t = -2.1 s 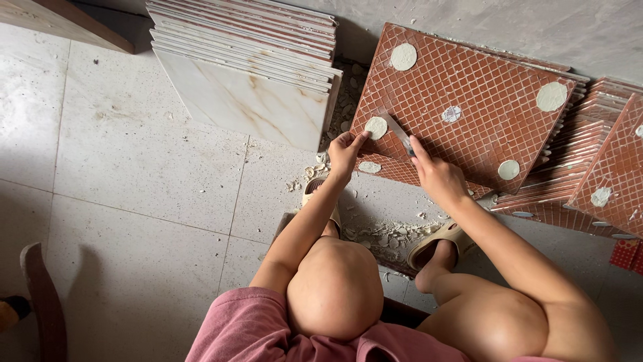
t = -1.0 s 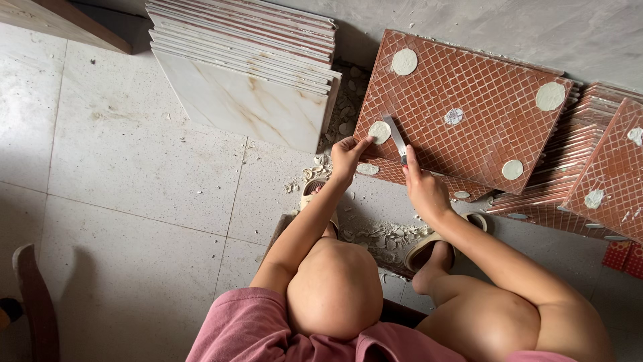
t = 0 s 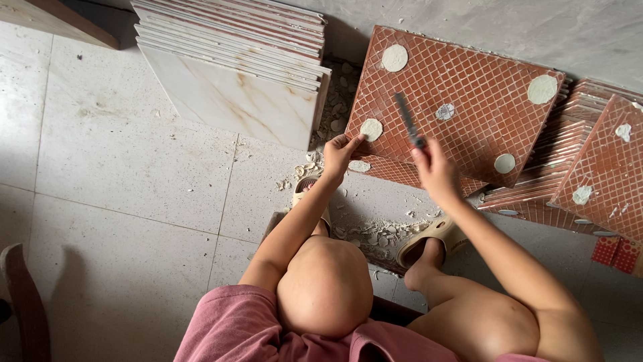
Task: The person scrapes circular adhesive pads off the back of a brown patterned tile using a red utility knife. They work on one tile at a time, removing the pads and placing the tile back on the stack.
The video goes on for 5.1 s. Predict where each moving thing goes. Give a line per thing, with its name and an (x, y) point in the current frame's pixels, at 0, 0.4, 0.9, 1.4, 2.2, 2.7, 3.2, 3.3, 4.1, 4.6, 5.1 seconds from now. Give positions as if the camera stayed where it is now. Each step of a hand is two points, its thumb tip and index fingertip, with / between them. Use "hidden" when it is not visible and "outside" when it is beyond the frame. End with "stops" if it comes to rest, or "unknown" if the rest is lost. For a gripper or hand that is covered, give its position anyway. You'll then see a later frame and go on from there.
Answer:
brown lattice-backed tile with adhesive pads: (452, 107) (448, 110) (440, 117) (452, 113) (522, 50) (509, 46) stops
red utility knife: (417, 139) (540, 123) (546, 127) (559, 124) outside outside (623, 97) (559, 97) (457, 88) (455, 90) (443, 92)
left hand: (361, 136)/(364, 139) (360, 135)/(351, 141) (357, 116)/(348, 117) (373, 90)/(368, 102) (395, 29)/(397, 40) (387, 32)/(389, 39) (400, 93)/(397, 66) (401, 99)/(411, 77) (384, 83)/(413, 72) (402, 81)/(416, 70) (398, 82)/(409, 74)
right hand: (414, 152)/(420, 148) (513, 135)/(534, 143) (520, 134)/(537, 143) (533, 129)/(539, 138) outside (629, 78)/(631, 78) (584, 99)/(613, 95) (533, 105)/(557, 111) (469, 99)/(479, 99) (467, 100)/(475, 98) (451, 105)/(463, 105)

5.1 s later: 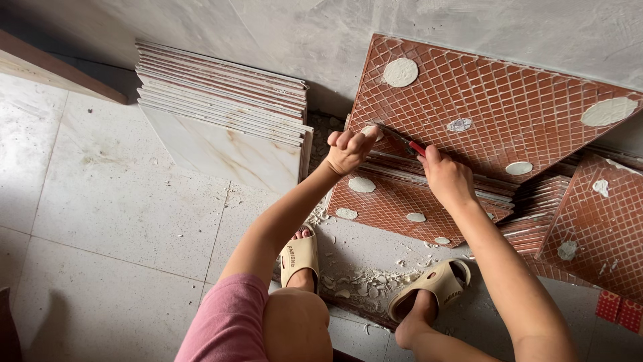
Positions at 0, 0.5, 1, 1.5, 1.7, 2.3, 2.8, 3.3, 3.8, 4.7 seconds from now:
red utility knife: (414, 146) (417, 150) (413, 161) (416, 161) (428, 165) (410, 149) (408, 153) (399, 145) (389, 140) (391, 141)
left hand: (371, 135)/(378, 130) (382, 141)/(368, 140) stops
right hand: (421, 158)/(433, 158) (423, 163)/(435, 165) (426, 172)/(435, 173) (443, 173)/(438, 164) (451, 173)/(453, 170) (425, 165)/(434, 167) (420, 167)/(430, 170) (414, 163)/(419, 167) (412, 148)/(411, 165) (413, 154)/(416, 166)

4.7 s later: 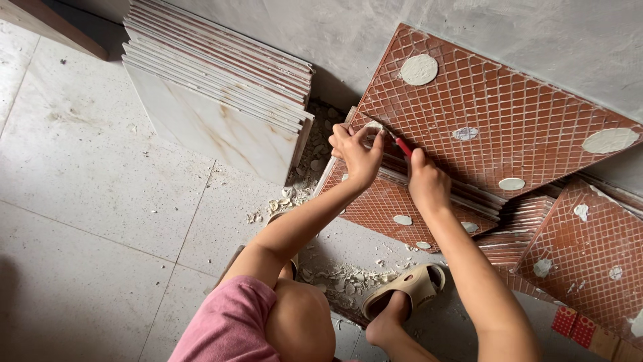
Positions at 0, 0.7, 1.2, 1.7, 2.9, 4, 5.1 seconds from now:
red utility knife: (399, 142) (417, 151) (418, 153) (411, 148) (416, 159) (419, 155) (414, 145)
right hand: (420, 158)/(421, 170) (429, 167)/(435, 176) (431, 167)/(436, 175) (424, 166)/(429, 173) (425, 174)/(435, 180) (432, 172)/(440, 171) (422, 161)/(432, 163)

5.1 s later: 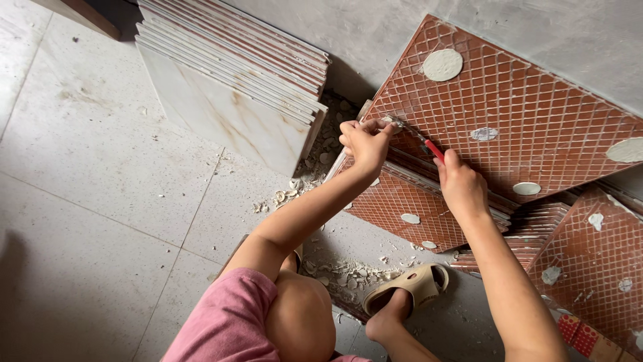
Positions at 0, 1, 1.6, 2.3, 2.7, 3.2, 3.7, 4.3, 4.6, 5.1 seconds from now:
red utility knife: (428, 144) (414, 139) (407, 137) (431, 152) (440, 160) (427, 151) (416, 147) (415, 145) (429, 154) (430, 155)
right hand: (435, 161)/(445, 163) (433, 160)/(438, 170) (424, 155)/(431, 160) (447, 168)/(456, 171) (454, 175)/(465, 182) (437, 167)/(447, 174) (431, 165)/(438, 173) (429, 163)/(433, 172) (436, 173)/(441, 183) (439, 168)/(446, 175)

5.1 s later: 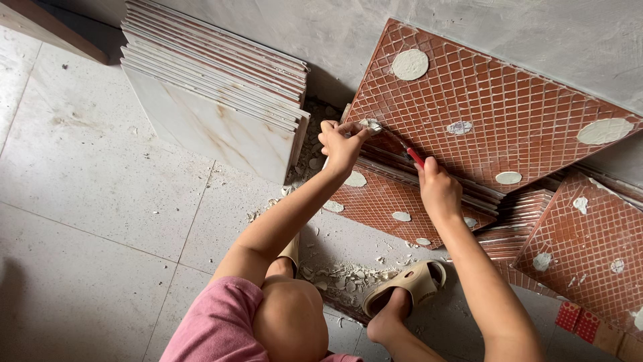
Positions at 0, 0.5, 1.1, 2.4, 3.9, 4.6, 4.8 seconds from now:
red utility knife: (409, 150) (412, 152) (409, 152) (399, 145) (382, 137) (384, 136) (400, 141)
left hand: (370, 131)/(361, 134) (370, 130)/(361, 136) (371, 131)/(362, 136) (364, 132)/(343, 130) (367, 135)/(356, 136) stops
right hand: (419, 162)/(426, 168) (422, 165)/(430, 172) (421, 165)/(431, 173) (408, 161)/(415, 168) (394, 154)/(400, 153) (397, 153)/(403, 159) (414, 156)/(421, 165)

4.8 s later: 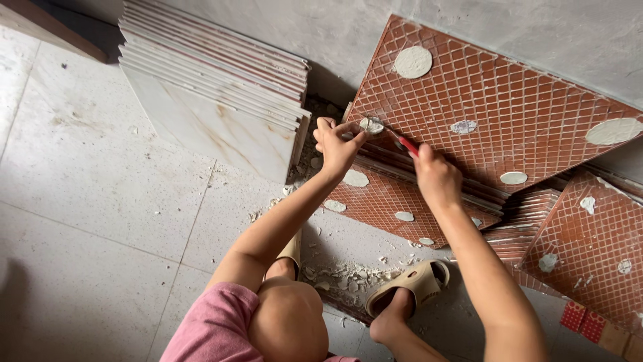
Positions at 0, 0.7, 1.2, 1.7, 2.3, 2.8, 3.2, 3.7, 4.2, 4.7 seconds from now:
red utility knife: (401, 140) (408, 149) (413, 147) (416, 157) (438, 142) (413, 143) (407, 147) (406, 150) (411, 150) (385, 133)
left hand: (369, 136)/(359, 137) (368, 139)/(358, 140) (367, 135)/(358, 137) (383, 120)/(365, 133) (377, 124)/(361, 127) (378, 127)/(369, 136) (379, 127)/(372, 136) (377, 128)/(369, 135) (374, 128)/(367, 136) (369, 127)/(363, 133)
right hand: (415, 155)/(423, 164) (417, 165)/(424, 174) (425, 160)/(434, 170) (439, 166)/(447, 169) (451, 159)/(458, 161) (427, 157)/(438, 163) (418, 166)/(427, 171) (418, 168)/(429, 175) (419, 170)/(429, 177) (401, 154)/(408, 160)

